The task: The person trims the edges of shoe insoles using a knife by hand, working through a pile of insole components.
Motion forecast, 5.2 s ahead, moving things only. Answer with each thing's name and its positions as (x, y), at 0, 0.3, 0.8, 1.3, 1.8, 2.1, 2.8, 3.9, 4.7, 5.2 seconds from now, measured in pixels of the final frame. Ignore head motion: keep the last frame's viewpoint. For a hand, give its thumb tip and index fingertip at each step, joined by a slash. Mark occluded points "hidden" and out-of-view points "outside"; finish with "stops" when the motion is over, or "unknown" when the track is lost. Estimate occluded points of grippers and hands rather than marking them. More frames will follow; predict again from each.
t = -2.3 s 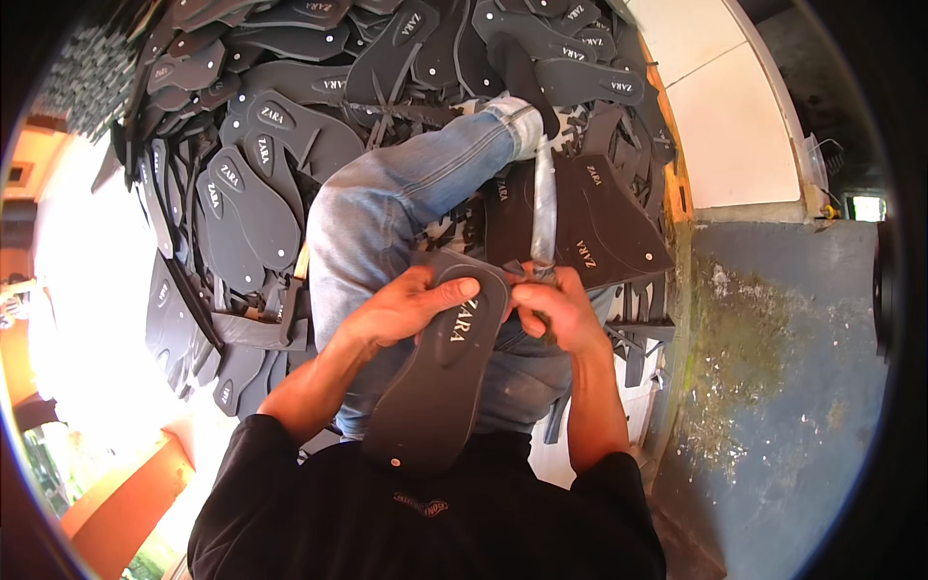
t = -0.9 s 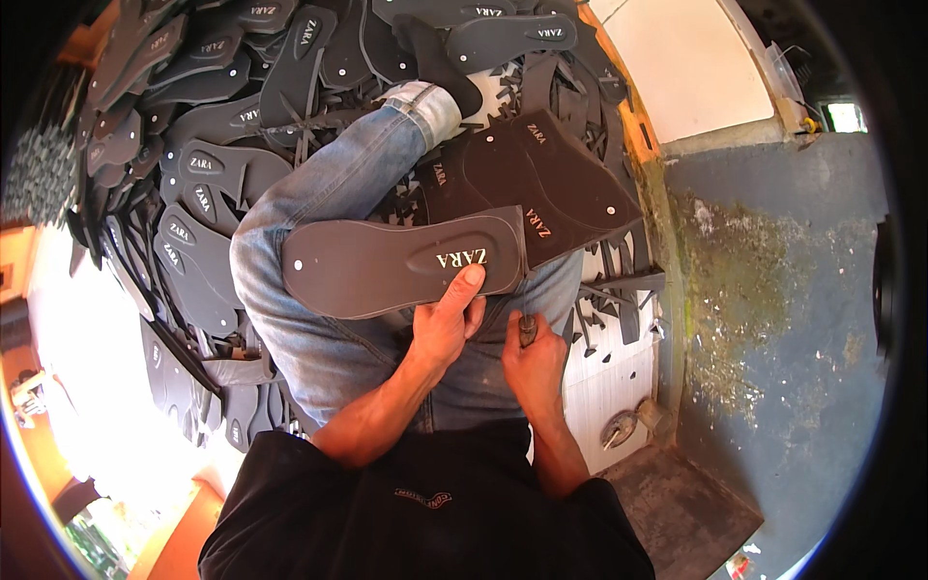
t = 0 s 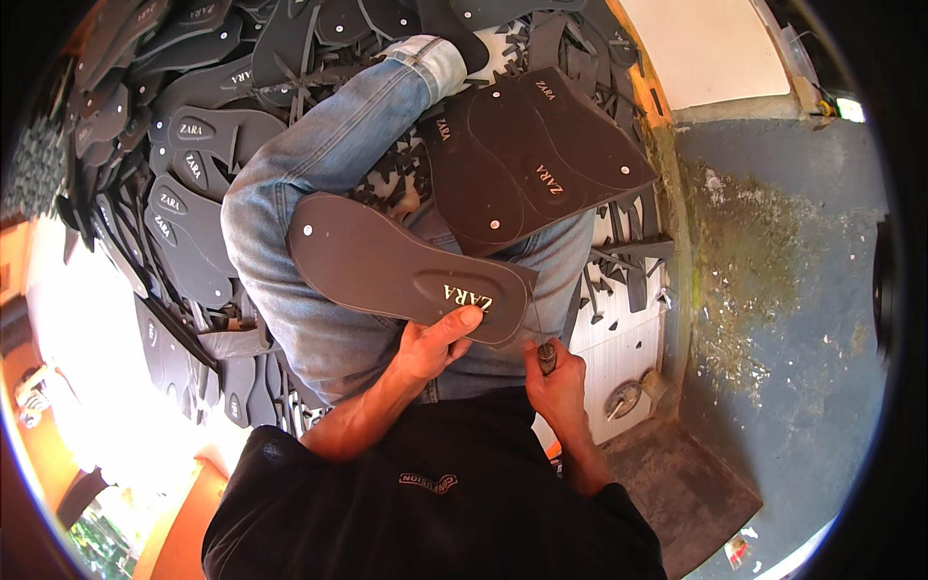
knife: (541, 336) (508, 271) (554, 256) (573, 267) (597, 322) (527, 340) (517, 368) (495, 346) (454, 281) (420, 246)
black ZARA insole: (406, 274) (399, 283) outside hidden hidden hidden hidden hidden hidden hidden
black foam insole sheet: (534, 157) (534, 157) (534, 157) (535, 150) (545, 195) (462, 216) (461, 241) (455, 240) stops
left hand: (471, 311)/(478, 302) (470, 330)/(474, 315) outside (452, 190)/(459, 199) (477, 274)/(481, 256) (413, 281)/(420, 271) (410, 307)/(420, 298) (409, 323)/(415, 311) (407, 327)/(412, 309) (408, 331)/(412, 313)
right hand: (530, 348)/(540, 364) (507, 303)/(518, 305) (528, 283)/(537, 302) (539, 284)/(547, 307) (549, 320)/(550, 344) (501, 360)/(520, 378) (504, 385)/(517, 398) (484, 357)/(491, 363) (458, 339)/(462, 315) (452, 331)/(453, 301)

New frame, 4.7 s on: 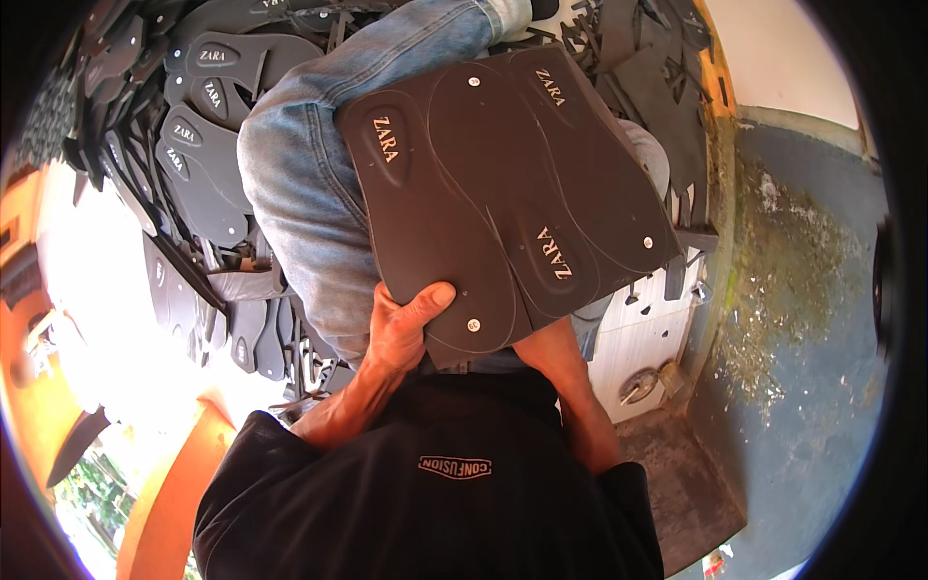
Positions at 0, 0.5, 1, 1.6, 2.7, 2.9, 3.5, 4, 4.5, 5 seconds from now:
knife: (497, 239) (467, 197) (445, 163) (445, 141) (468, 124) (465, 141) (519, 70) (570, 211) (527, 264) (529, 248)
black foam insole sheet: (505, 196) (502, 201) (506, 201) (536, 192) (601, 76) stops
black ZARA insole: hidden hidden hidden hidden (425, 232) (417, 233) (390, 277) (363, 194) (413, 315) (425, 300)
left hand: (446, 287)/(451, 267) (446, 293)/(451, 271) (446, 292)/(453, 269) (449, 290)/(457, 271) (419, 295)/(435, 276) (416, 290)/(431, 269) (316, 281)/(357, 271) (195, 246)/(240, 170) (380, 197)/(411, 203) (417, 209)/(435, 215)
right hand: (495, 304)/(501, 278) (492, 295)/(497, 262) (464, 262)/(470, 231) (443, 254)/(454, 228) (451, 138)/(466, 128) (455, 167)/(461, 164) (486, 149)/(503, 157) (518, 263)/(525, 270) (516, 274)/(541, 294) (520, 255)/(536, 265)

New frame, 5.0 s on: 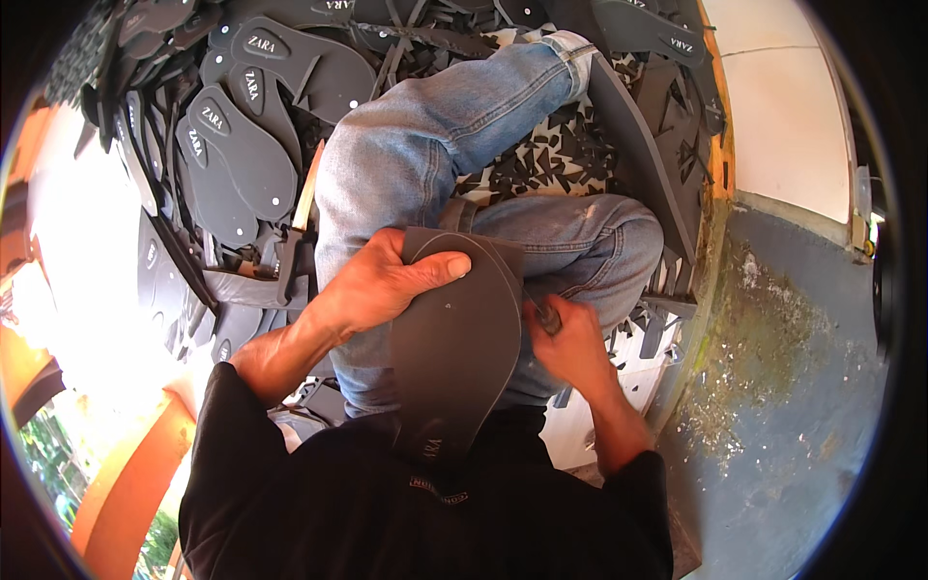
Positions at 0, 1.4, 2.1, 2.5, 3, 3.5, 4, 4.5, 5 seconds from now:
knife: (539, 304) (595, 364) (564, 339) (519, 310) (514, 228) (683, 271) (587, 364) (575, 301) (603, 295)
black ZARA insole: (454, 345) (526, 257) (451, 316) (436, 347) (441, 344) (485, 166) (516, 245) (483, 263) hidden
left hand: (464, 262)/(471, 267) (559, 309)/(566, 302) (408, 212)/(431, 217) (449, 238)/(464, 250) (480, 258)/(489, 257) (553, 273)/(552, 245) (581, 296)/(580, 298) (551, 337)/(547, 332) unknown
right hand: (531, 310)/(543, 320) (579, 359)/(580, 381) (511, 384)/(512, 381) (505, 322)/(521, 341) (509, 245)/(522, 255) (588, 280)/(587, 298) (573, 354)/(575, 381) (565, 325)/(568, 336) (577, 308)/(574, 329)

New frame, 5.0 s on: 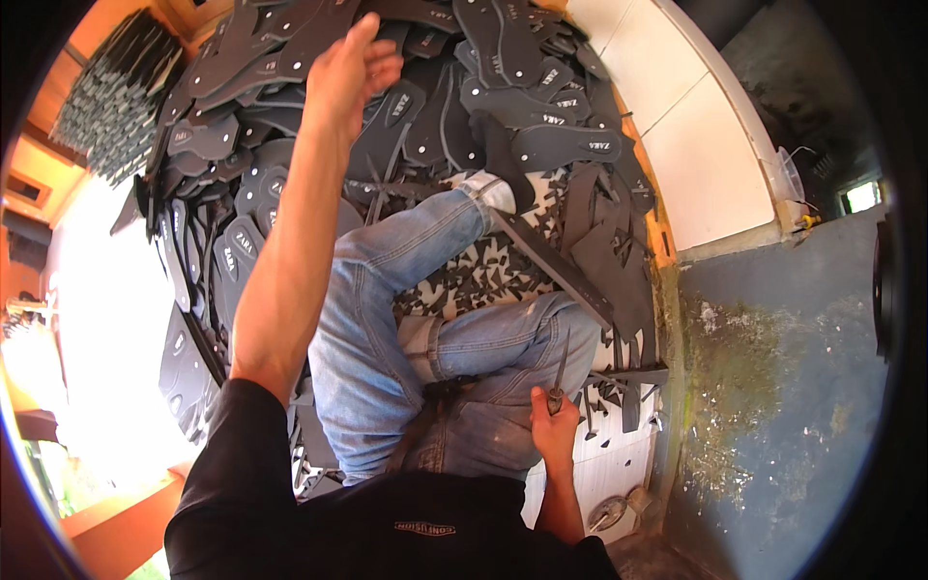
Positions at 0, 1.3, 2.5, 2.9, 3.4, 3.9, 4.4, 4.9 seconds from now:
knife: (560, 377) (612, 372) (520, 464) (519, 456) (510, 440) (503, 430) (489, 389) (474, 346)
black foam insole sheet: (554, 267) (507, 319) (481, 351) (477, 346) (472, 346) stops
left hand: (371, 19)/(382, 37) (478, 322)/(488, 322) (449, 371)/(462, 373) (452, 375)/(462, 377) stops
right hand: (538, 391)/(540, 411) (562, 378)/(551, 377) (505, 474)/(513, 490) (506, 466)/(512, 477) (504, 450)/(508, 457) (497, 439)/(498, 424) (477, 427)/(478, 406) (449, 409)/(460, 386)

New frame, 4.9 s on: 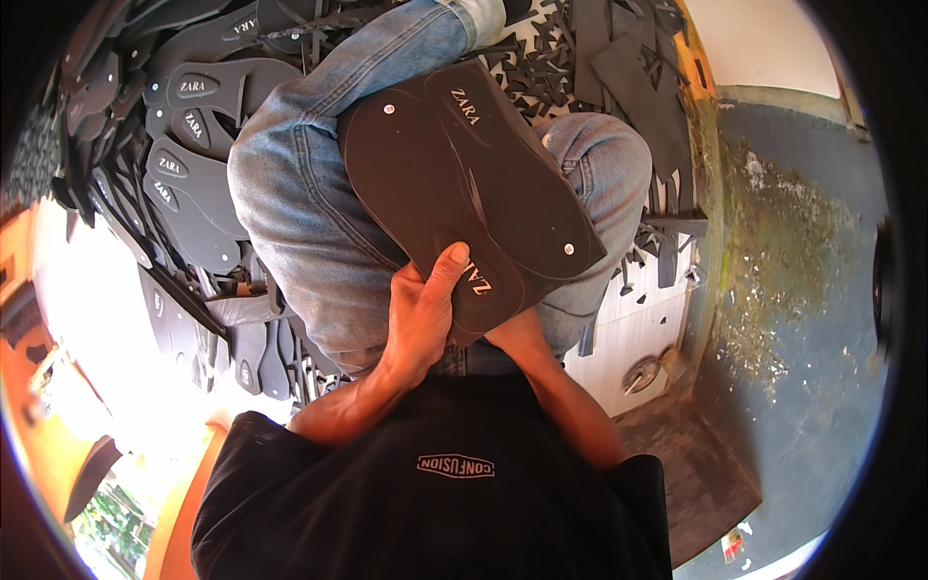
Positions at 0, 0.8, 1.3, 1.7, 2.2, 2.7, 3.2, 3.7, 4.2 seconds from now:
knife: (476, 196) (463, 151) (453, 141) (442, 129) (436, 109) (504, 23) (492, 174) (472, 230) (547, 36)
black foam insole sheet: (470, 196) (471, 193) (477, 196) (510, 192) (616, 102) stops
black ZARA insole: hidden hidden hidden hidden (402, 235) (366, 266) (381, 312) (392, 313) (413, 250)
left hand: (455, 243)/(471, 252) (455, 241)/(468, 252) (445, 249)/(460, 263) (431, 260)/(451, 260) (403, 285)/(429, 285) (373, 349)/(395, 340) (357, 194)/(362, 208) (379, 213)/(371, 214) (345, 157)/(381, 160)
right hand: (457, 286)/(467, 252) (441, 255)/(453, 214) (433, 218)/(446, 183) (432, 207)/(444, 176) (448, 188)/(461, 162) (455, 79)/(460, 106) (438, 233)/(468, 256) (460, 241)/(483, 250) (484, 118)/(484, 139)

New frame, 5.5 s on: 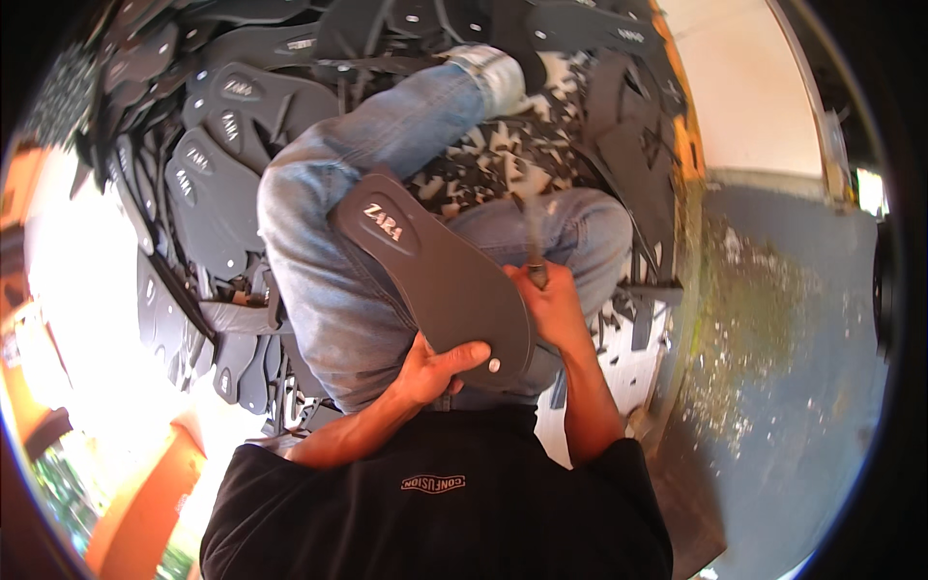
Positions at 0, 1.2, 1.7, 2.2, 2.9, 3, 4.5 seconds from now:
knife: (534, 244) (499, 300) (526, 168) (585, 315) (509, 308) (506, 308) (569, 345)
black foam insole sheet: (616, 181) (616, 181) (616, 181) (616, 181) (616, 181) (616, 181) (426, 283)
black ZARA insole: (438, 283) (417, 347) (432, 339) (445, 231) (367, 276) (367, 279) hidden
left hand: (485, 346)/(489, 327) (421, 261)/(437, 268) (411, 228)/(439, 258) (505, 264)/(514, 267) (439, 293)/(453, 292) (436, 296)/(450, 294) (474, 242)/(470, 182)
right hand: (513, 271)/(514, 285) (486, 308)/(507, 324) (490, 231)/(493, 245) (553, 318)/(559, 344) (507, 318)/(519, 328) (501, 315)/(513, 323) (584, 275)/(565, 262)

